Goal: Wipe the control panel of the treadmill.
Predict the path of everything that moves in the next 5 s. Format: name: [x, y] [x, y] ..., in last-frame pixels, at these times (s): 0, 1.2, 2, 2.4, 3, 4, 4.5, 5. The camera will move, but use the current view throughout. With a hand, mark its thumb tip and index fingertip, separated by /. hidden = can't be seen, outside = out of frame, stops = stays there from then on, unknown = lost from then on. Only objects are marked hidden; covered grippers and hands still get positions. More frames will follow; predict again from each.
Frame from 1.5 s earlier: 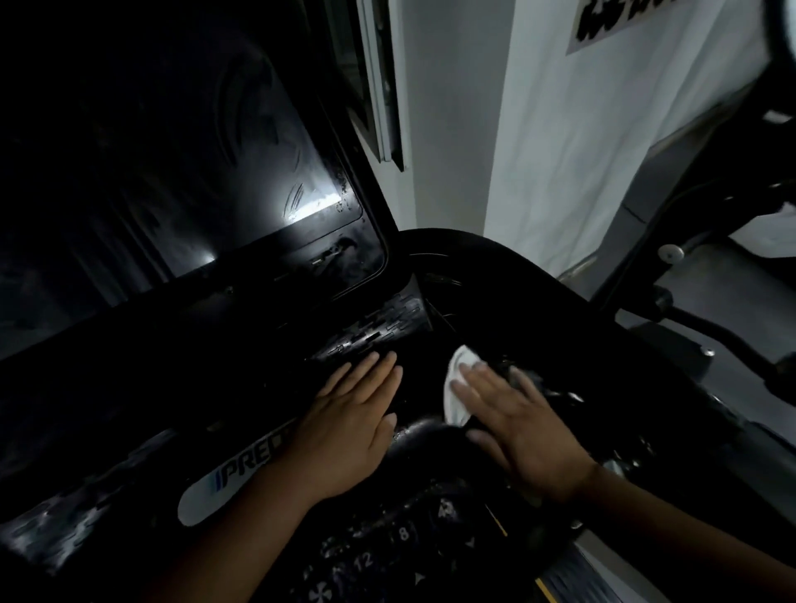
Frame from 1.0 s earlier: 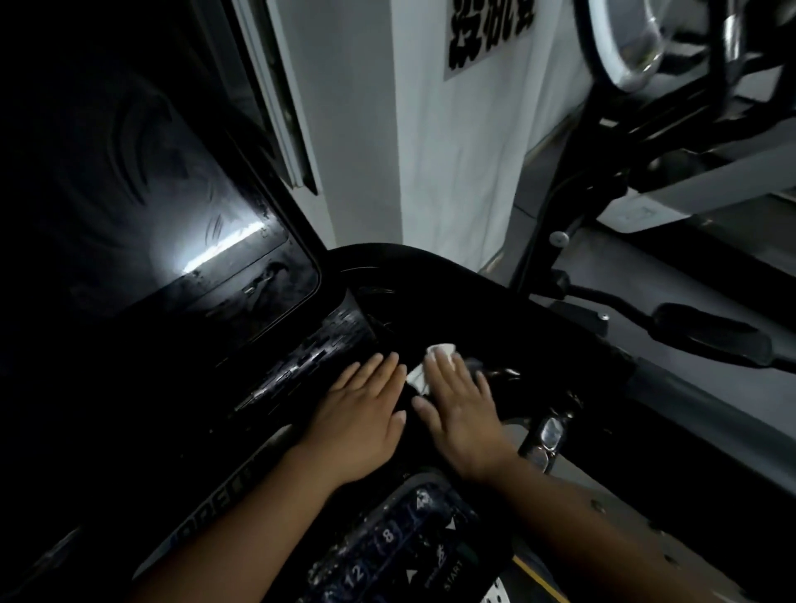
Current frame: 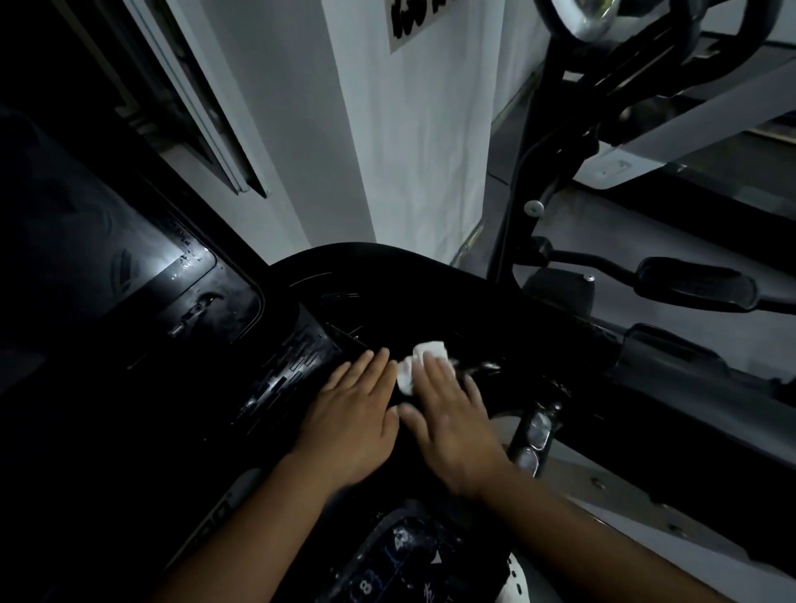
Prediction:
white wipe: [422, 367] [442, 396] [405, 413] [403, 438] [402, 432] [373, 433] [301, 436] [291, 466]
left hand: [396, 405]/[395, 346] [373, 436]/[388, 371] [370, 433]/[379, 375] [374, 421]/[362, 362] [349, 438]/[314, 380] [321, 460]/[273, 403] [313, 460]/[269, 403] [274, 497]/[235, 445]
right hand: [407, 406]/[418, 355] [389, 388]/[431, 381] [417, 431]/[396, 397] [405, 466]/[376, 379] [413, 468]/[351, 382] [389, 381]/[384, 378] [311, 445]/[286, 403] [337, 475]/[311, 450]

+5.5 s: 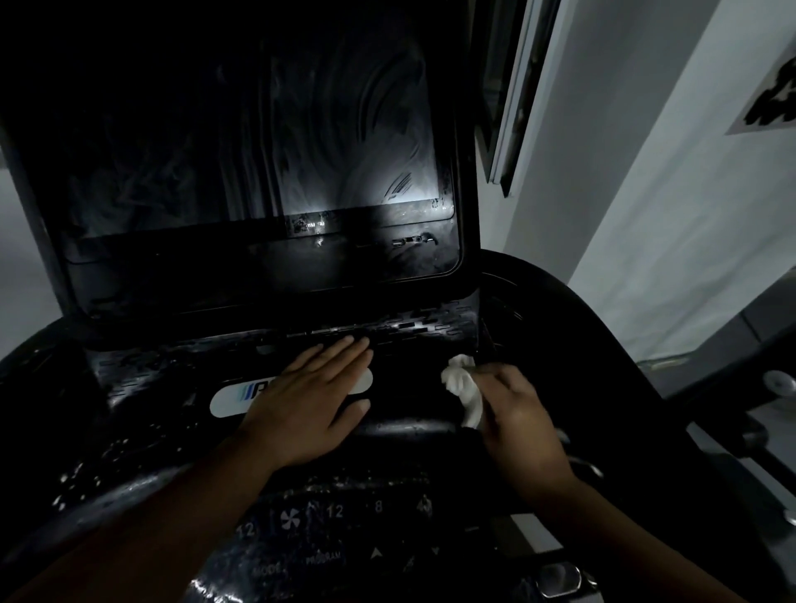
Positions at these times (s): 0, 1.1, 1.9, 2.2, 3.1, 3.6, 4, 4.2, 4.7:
white wipe: [464, 389] [389, 402] [317, 417] [251, 432] [173, 449] [106, 497] [154, 452] [146, 439] [80, 502]
left hand: [367, 395]/[369, 341] [363, 401]/[365, 342] [241, 450]/[228, 364] [230, 454]/[215, 374] [141, 515]/[83, 460] [124, 517]/[88, 463] [120, 518]/[83, 467] [54, 547]/[60, 486] [92, 538]/[26, 505]
right hand: [465, 395]/[455, 375] [393, 403]/[395, 366] [330, 434]/[300, 384] [251, 452]/[230, 382] [145, 457]/[165, 405] [91, 501]/[95, 454] [159, 448]/[135, 436] [163, 422]/[117, 413] [44, 518]/[48, 473]

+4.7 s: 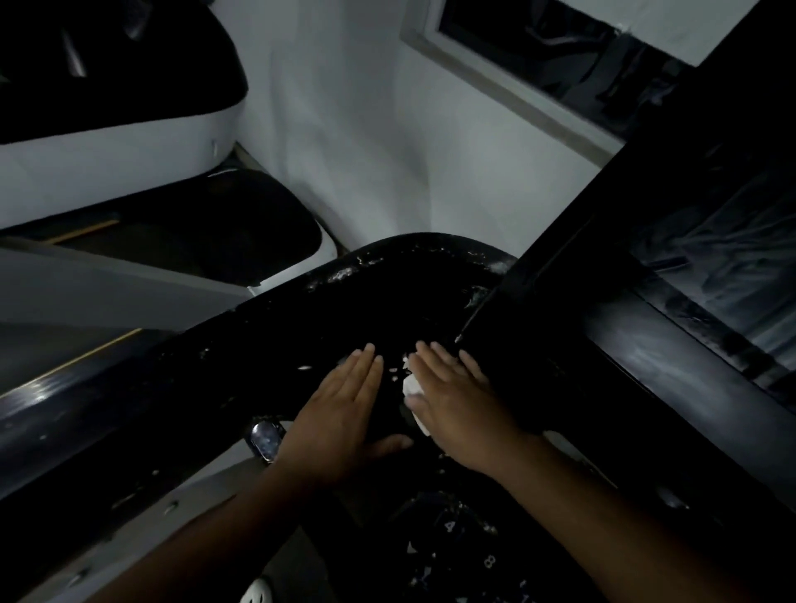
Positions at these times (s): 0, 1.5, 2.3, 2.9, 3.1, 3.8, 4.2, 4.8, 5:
white wipe: [414, 397] [396, 373] [409, 401] [393, 384] [402, 391] [428, 425] [438, 425] [363, 394] [349, 400]
left hand: [412, 438]/[379, 352] [410, 439]/[361, 342] [407, 438]/[360, 341] [407, 435]/[360, 343] [407, 436]/[360, 343] [408, 438]/[361, 343] [408, 439]/[362, 343] [340, 411]/[322, 371] [318, 415]/[308, 382]
right hand: [406, 393]/[405, 348] [402, 392]/[385, 345] [442, 430]/[399, 399] [416, 390]/[387, 363] [427, 403]/[396, 379] [448, 469]/[413, 386] [431, 437]/[411, 416] [353, 385]/[344, 338] [351, 406]/[323, 376]

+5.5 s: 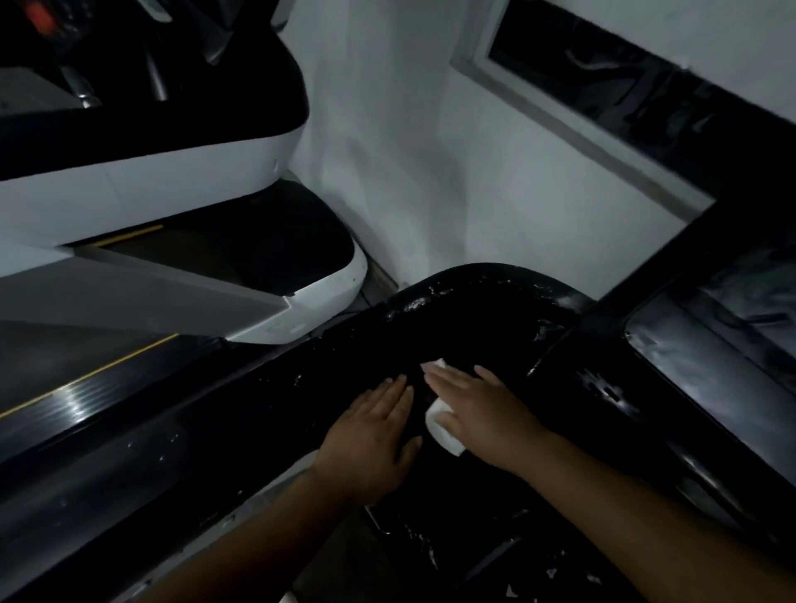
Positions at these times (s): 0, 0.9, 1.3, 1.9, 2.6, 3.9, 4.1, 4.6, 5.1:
white wipe: [440, 414] [548, 517] [552, 600] [516, 583] [507, 514] [555, 573] [542, 557] [533, 516] [464, 584]
left hand: [415, 443]/[401, 403] [482, 564]/[503, 486] outside/[497, 576] outside/[504, 532] outside/[512, 523] outside/[561, 528] outside/[548, 524] outside/[525, 517] outside/[527, 531]
right hand: [434, 404]/[420, 361] [553, 554]/[556, 492] outside outside/[505, 576] [528, 543]/[543, 523] outside/[567, 598] [570, 577]/[582, 579] [479, 565]/[501, 524] outside/[439, 593]

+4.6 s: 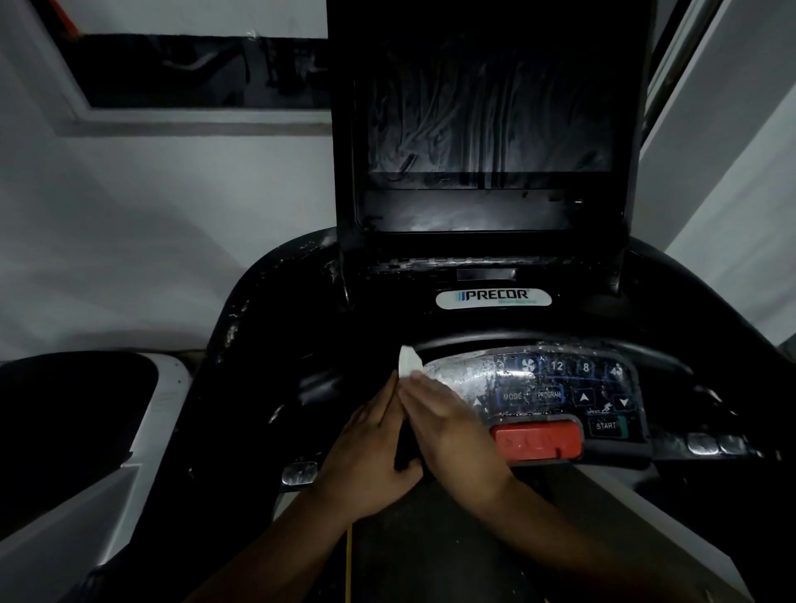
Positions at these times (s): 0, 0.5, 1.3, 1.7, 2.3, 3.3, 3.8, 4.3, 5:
white wipe: [409, 366] [420, 441] [479, 381] [494, 382] [524, 367] [543, 359] [551, 355] [597, 359] [595, 404]
left hand: [424, 454]/[405, 370] [423, 479]/[406, 374] [434, 468]/[418, 359] [447, 465]/[436, 351] [491, 453]/[482, 345] [550, 439]/[529, 331] [558, 433]/[537, 330] [566, 430]/[538, 330] [573, 445]/[537, 347]
right hand: [411, 420]/[401, 388] [429, 516]/[413, 461] [472, 415]/[476, 371] [487, 412]/[494, 371] [524, 413]/[521, 368] [537, 383]/[519, 351] [572, 380]/[550, 356] [615, 371]/[588, 342] [606, 429]/[594, 382]

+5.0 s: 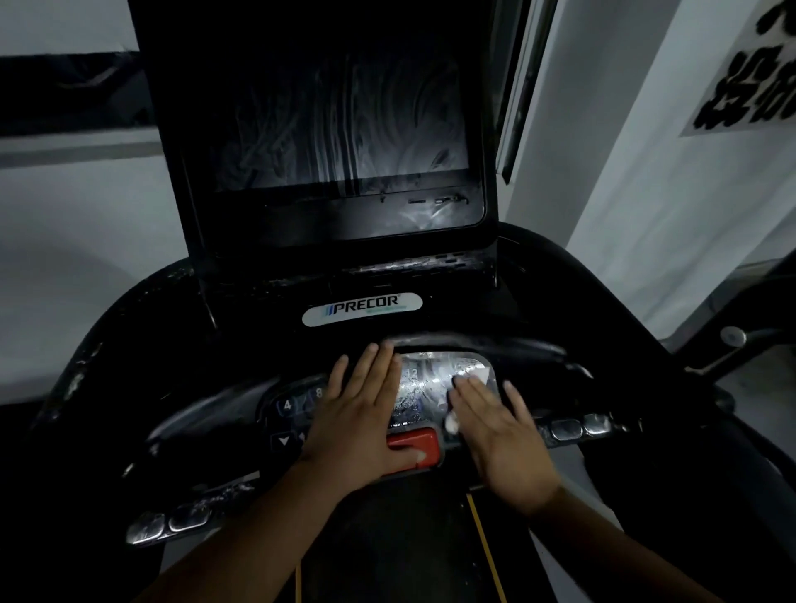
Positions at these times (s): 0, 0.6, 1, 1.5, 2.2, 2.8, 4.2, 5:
white wipe: [458, 405] [446, 420] [478, 422] [487, 370] [486, 358] [462, 355] [347, 437] [330, 420]
left hand: [427, 453]/[393, 356] [442, 456]/[416, 363] [456, 453]/[432, 363] [457, 452]/[435, 362] [460, 450]/[433, 365] [436, 432]/[410, 359] [306, 467]/[301, 414] [264, 488]/[273, 432]
right hand: [470, 430]/[454, 383] [455, 430]/[442, 414] [485, 433]/[475, 417] [491, 374]/[484, 364] [480, 359]/[480, 349] [460, 366]/[454, 350] [334, 491]/[346, 429] [303, 474]/[329, 419]

